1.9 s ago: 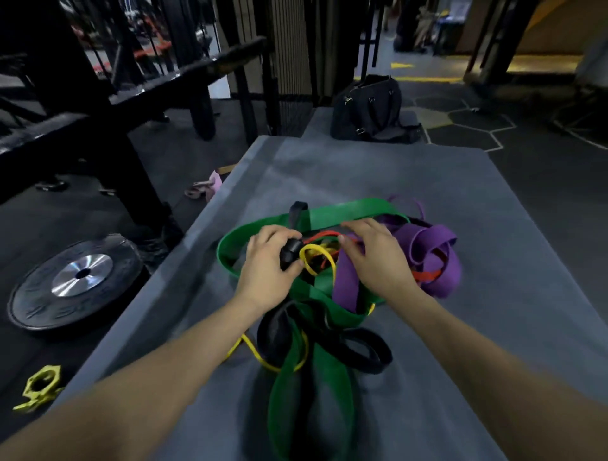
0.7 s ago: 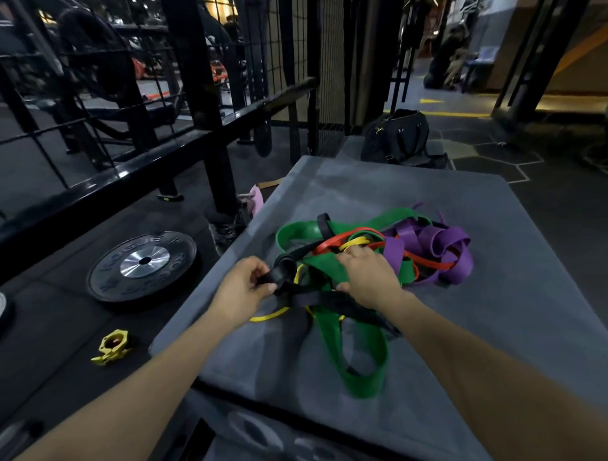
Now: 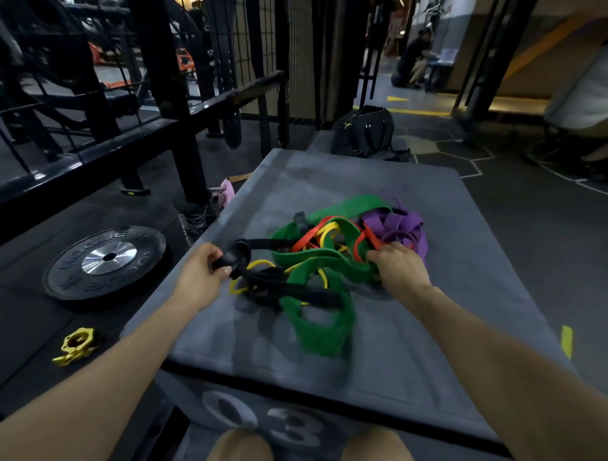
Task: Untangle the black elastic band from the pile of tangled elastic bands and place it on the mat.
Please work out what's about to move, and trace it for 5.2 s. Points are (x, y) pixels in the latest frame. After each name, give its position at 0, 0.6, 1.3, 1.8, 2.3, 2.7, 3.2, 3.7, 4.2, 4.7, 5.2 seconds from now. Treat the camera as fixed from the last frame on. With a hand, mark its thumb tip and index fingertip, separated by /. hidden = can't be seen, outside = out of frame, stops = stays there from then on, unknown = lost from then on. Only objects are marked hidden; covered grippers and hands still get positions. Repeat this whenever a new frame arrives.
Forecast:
black elastic band: (261, 274) (250, 270) (287, 247) (299, 269) (308, 252) (319, 292) (337, 291) (319, 261) (313, 281) (310, 276) (276, 271)
wide green elastic band: (323, 276) (330, 298) stops
left hand: (228, 266)/(222, 256) (210, 255)/(216, 242) (289, 190)/(278, 192) (306, 240)/(302, 222) (286, 239)/(284, 238) (310, 274)/(310, 264) (305, 268)/(307, 260) (274, 251)/(271, 245) (285, 273)/(290, 260) (250, 264)/(253, 255) (221, 253)/(225, 247)
right hand: (378, 264)/(368, 256) (270, 244)/(256, 207) (307, 227)/(303, 214) (302, 226)/(303, 244) (344, 214)/(344, 220) (315, 274)/(335, 287) (345, 241)/(344, 272) (362, 238)/(355, 237) (330, 270)/(330, 276) (361, 231)/(369, 238) (313, 256)/(311, 289)

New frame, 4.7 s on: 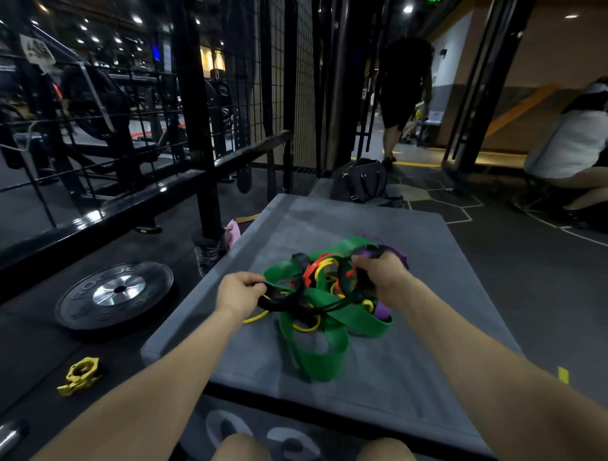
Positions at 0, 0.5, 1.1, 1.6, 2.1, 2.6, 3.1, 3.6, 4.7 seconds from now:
black elastic band: (309, 297) (280, 295) (292, 284) (293, 286) (295, 281) (267, 275) (266, 255) (275, 224) (252, 252)
wide green elastic band: (328, 318) (328, 318) (328, 318) (328, 318) (327, 307) (327, 283) (334, 272) (346, 257) (334, 286)
left hand: (259, 287)/(262, 280) (235, 277)/(238, 273) (288, 267)/(290, 265) (286, 280)/(283, 285) (294, 237)/(280, 246) (283, 203)/(272, 206) (305, 165)/(302, 169) (328, 137)/(323, 139) (269, 170)/(267, 171)
right hand: (350, 259)/(356, 264) (311, 280)/(309, 308) (324, 235)/(325, 238) (294, 251)/(309, 260) (307, 231)/(316, 242) (336, 191)/(345, 200) (361, 208)/(362, 217) (352, 156)/(353, 167) (310, 218)/(306, 228)

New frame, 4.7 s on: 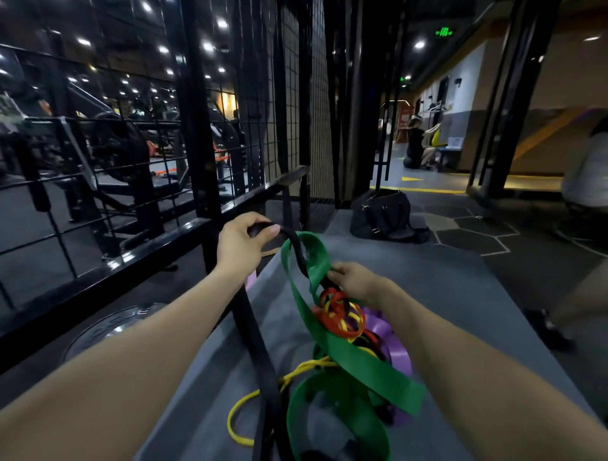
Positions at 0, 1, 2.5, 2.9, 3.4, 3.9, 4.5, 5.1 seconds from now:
black elastic band: (257, 323) (340, 324) (318, 296) (336, 258) (365, 261) (344, 279) (351, 254) (416, 259)
left hand: (277, 224)/(274, 226) (367, 247)/(362, 239) (322, 283)/(324, 284) (343, 174)/(340, 183) (375, 217)/(367, 208) (333, 263)/(330, 259) (347, 177)/(347, 176) (399, 329)/(391, 310)
right hand: (327, 275)/(324, 286) (380, 243)/(393, 254) (422, 214)/(416, 210) (363, 243)/(373, 218) (375, 200)/(369, 210) (392, 214)/(398, 226) (339, 251)/(343, 248) (411, 232)/(416, 231)

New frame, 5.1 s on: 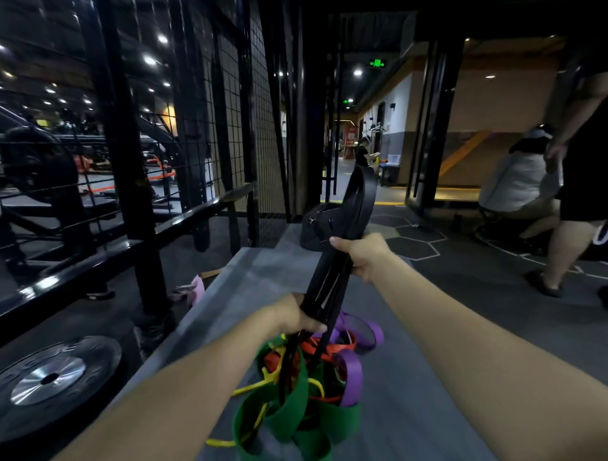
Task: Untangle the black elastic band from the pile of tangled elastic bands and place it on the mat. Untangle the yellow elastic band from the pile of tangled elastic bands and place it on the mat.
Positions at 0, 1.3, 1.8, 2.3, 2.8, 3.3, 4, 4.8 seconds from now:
black elastic band: (334, 266) (323, 311) (335, 314) (352, 310) (383, 330) (387, 370) (413, 387) (403, 386)
left hand: (322, 331)/(318, 314) (300, 274)/(304, 267) (295, 334)/(304, 327) (287, 377)/(292, 376) (304, 367)/(309, 352) (292, 387)/(288, 349) (282, 370)/(273, 353) (272, 382)/(267, 381)
right hand: (328, 243)/(334, 242) (308, 286)/(315, 284) (331, 277)/(334, 279) (342, 271)/(348, 275) (384, 298)/(395, 302) (398, 365)/(415, 366) (310, 388)/(324, 353) (325, 362)/(321, 352)

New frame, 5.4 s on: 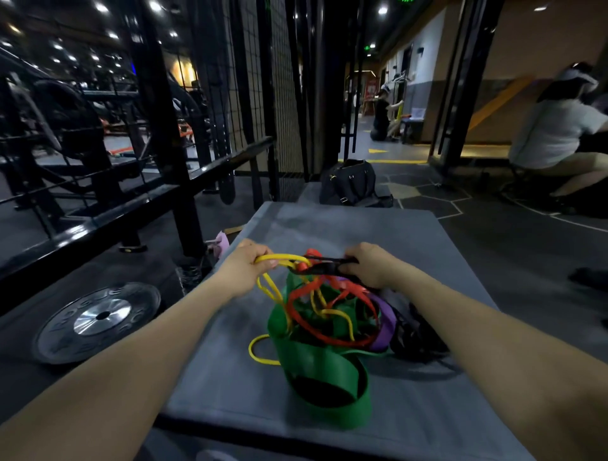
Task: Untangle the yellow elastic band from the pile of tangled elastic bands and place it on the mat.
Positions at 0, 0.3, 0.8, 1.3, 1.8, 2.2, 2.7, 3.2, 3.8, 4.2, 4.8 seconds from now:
black elastic band: (404, 318) (404, 321) (415, 313) (424, 294) (422, 305) (425, 305) (423, 310) (421, 326) (419, 327) (425, 326) (435, 325)
yellow elastic band: (280, 280) (289, 298) (303, 288) (318, 229) (309, 261) (308, 248) (301, 258) (293, 294) (306, 287) (298, 257) (332, 294)
left hand: (275, 261)/(275, 269) (291, 285)/(285, 280) (300, 273)/(290, 268) (303, 186)/(302, 187) (319, 222)/(304, 226) (315, 194)/(309, 203) (271, 191)/(273, 197) (252, 259)/(253, 254) (292, 249)/(290, 264) (245, 217)/(258, 230) (370, 275)/(357, 249)
right hand: (340, 264)/(346, 270) (326, 256)/(337, 264) (358, 211)/(361, 223) (384, 162)/(388, 186) (362, 203)/(372, 217) (354, 204)/(352, 211) (359, 217)/(369, 233) (370, 240)/(378, 253) (374, 242)/(373, 248) (393, 246)/(394, 259) (411, 231)/(413, 246)

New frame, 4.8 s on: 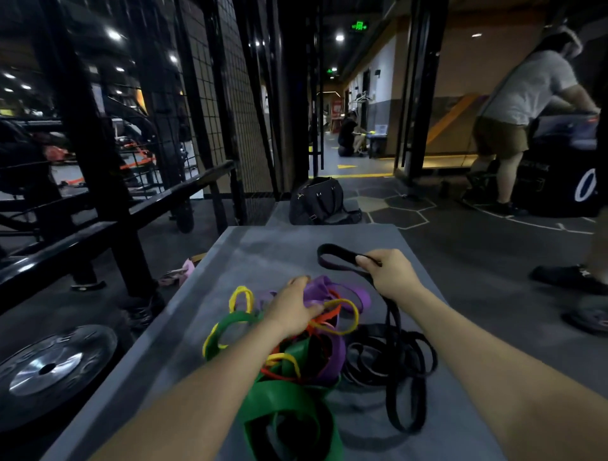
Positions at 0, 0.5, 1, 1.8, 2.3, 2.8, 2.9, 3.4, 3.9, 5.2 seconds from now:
black elastic band: (391, 352) (414, 364) (398, 378) (408, 380) (390, 410) outside outside (397, 363) (400, 380) (401, 370)
left hand: (323, 304)/(310, 277) (376, 352)/(372, 326) (369, 371)/(365, 358) (363, 269)/(352, 264) (335, 281)/(319, 252) (295, 302)/(285, 310) (301, 291)/(292, 294) (359, 277)/(358, 270) (385, 347)/(377, 329) (375, 348)/(378, 339)
right hand: (359, 255)/(362, 270) (419, 296)/(430, 319) (421, 324)/(433, 344) (356, 324)/(364, 316) (337, 329)/(344, 340) (301, 383)/(316, 424) (306, 363)/(324, 399) (382, 296)/(387, 297) (405, 363)/(426, 368) (425, 367)/(429, 357)

